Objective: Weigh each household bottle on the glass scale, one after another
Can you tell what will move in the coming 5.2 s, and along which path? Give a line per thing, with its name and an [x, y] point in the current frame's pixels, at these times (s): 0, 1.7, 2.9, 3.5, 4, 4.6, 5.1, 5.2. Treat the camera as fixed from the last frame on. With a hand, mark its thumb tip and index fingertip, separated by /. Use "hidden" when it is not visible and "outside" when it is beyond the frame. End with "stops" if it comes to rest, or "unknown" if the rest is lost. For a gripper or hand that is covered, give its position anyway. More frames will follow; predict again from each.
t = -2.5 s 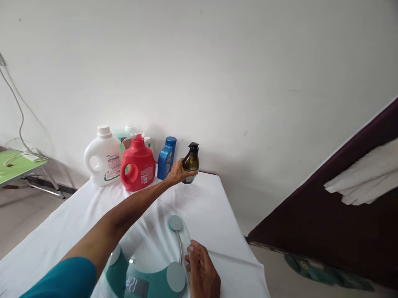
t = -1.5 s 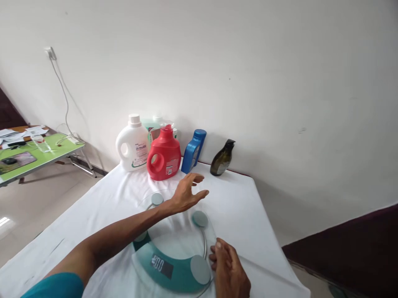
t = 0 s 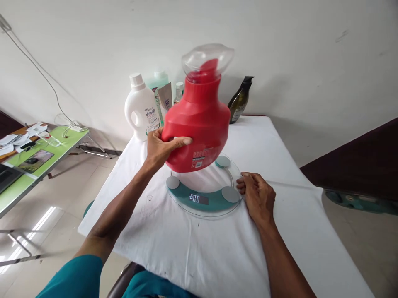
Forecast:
red detergent jug: [197, 126] [206, 145] stops

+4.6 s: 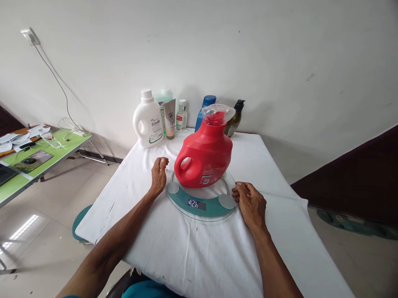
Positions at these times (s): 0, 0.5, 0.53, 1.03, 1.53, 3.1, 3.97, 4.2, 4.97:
red detergent jug: [205, 154] [205, 154] [205, 154] [207, 152] [202, 160] hidden [256, 118] stops
blue plastic bottle: [205, 108] [205, 108] [205, 108] [205, 108] [205, 108] [205, 108] [208, 115] [208, 111] [196, 137]
left hand: [163, 157]/[168, 162] [172, 158]/[179, 160] [174, 157]/[180, 159] [190, 148]/[187, 163] [194, 143]/[179, 161] unknown
right hand: [236, 181]/[234, 187] [237, 182]/[233, 186] [237, 182]/[234, 186] [238, 182]/[234, 186] [243, 180]/[236, 187] [247, 182]/[235, 189] [244, 179]/[237, 188] stops

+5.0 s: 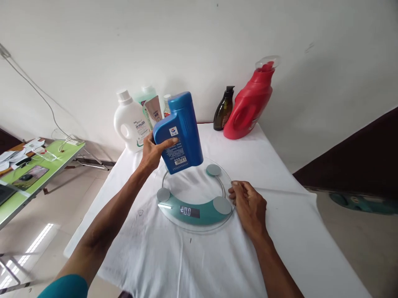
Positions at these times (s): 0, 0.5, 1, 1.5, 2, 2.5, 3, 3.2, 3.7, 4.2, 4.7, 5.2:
blue plastic bottle: [179, 138] [183, 161] [189, 161] [190, 158] stops
left hand: [177, 139]/[170, 132] [182, 165]/[175, 151] [177, 171]/[174, 158] [142, 164]/[154, 167] [149, 164]/[158, 169] [146, 163]/[155, 169] [150, 163]/[156, 170] [154, 164]/[160, 171] [153, 167]/[160, 170] [149, 168]/[161, 170] [149, 169]/[162, 171] [155, 170]/[162, 164]

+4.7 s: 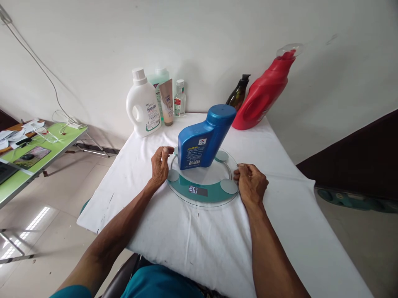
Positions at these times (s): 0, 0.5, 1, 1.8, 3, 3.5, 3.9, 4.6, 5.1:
blue plastic bottle: [203, 140] [203, 140] [203, 141] [198, 141] [269, 110] [270, 109] [266, 109] stops
white detergent jug: [144, 104] [144, 104] [144, 104] [144, 104] [144, 104] [144, 104] [144, 104] [143, 107] [116, 112]
left hand: [165, 147]/[175, 152] [173, 146]/[177, 144] [189, 145]/[183, 132] [207, 138]/[193, 134] [276, 115]/[259, 109] [268, 120]/[251, 112] [200, 118]/[192, 117] [140, 102]/[135, 112] [108, 104]/[101, 124]
right hand: [239, 165]/[236, 169] [239, 165]/[236, 170] [240, 165]/[235, 169] [248, 160]/[237, 169] [250, 161]/[240, 172] [245, 163]/[238, 173] [243, 163]/[238, 172] [242, 159]/[236, 169] [243, 157]/[236, 171]

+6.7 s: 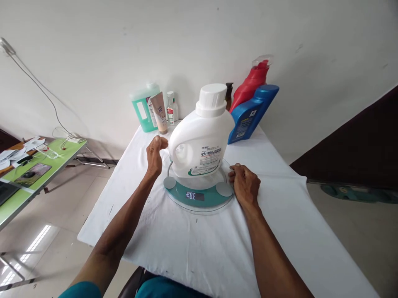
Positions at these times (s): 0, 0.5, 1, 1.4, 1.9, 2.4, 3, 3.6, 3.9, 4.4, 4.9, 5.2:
left hand: [158, 137]/[166, 149] [160, 154]/[162, 161] [160, 156]/[160, 163] [160, 156]/[160, 163] [160, 156]/[161, 163] [161, 156]/[161, 164] [161, 156]/[161, 164] [161, 156]/[161, 164] [161, 156]/[161, 164] [151, 148]/[157, 150] [192, 139]/[181, 147] [188, 127]/[175, 138]

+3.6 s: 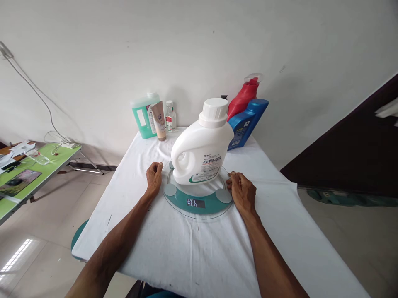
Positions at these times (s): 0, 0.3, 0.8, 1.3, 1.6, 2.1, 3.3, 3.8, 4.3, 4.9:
white detergent jug: [202, 147] [202, 147] [202, 147] [201, 150] [199, 142] [203, 111] [211, 117] stops
small clear bottle with white cap: [170, 116] [170, 116] [170, 116] [170, 116] [170, 116] [170, 116] [170, 116] [173, 117] [179, 118] [189, 148]
left hand: [161, 163]/[161, 171] [161, 163]/[161, 171] [154, 155]/[159, 157] [195, 147]/[183, 155] [190, 135]/[177, 146] [203, 100]/[193, 109] [180, 119]/[172, 113] [180, 119]/[168, 117] [187, 122]/[176, 120] [204, 157]/[187, 147]
right hand: [232, 170]/[227, 180] [231, 170]/[227, 180] [233, 170]/[227, 180] [236, 170]/[230, 181] [241, 169]/[232, 182] [241, 170]/[231, 182] unknown

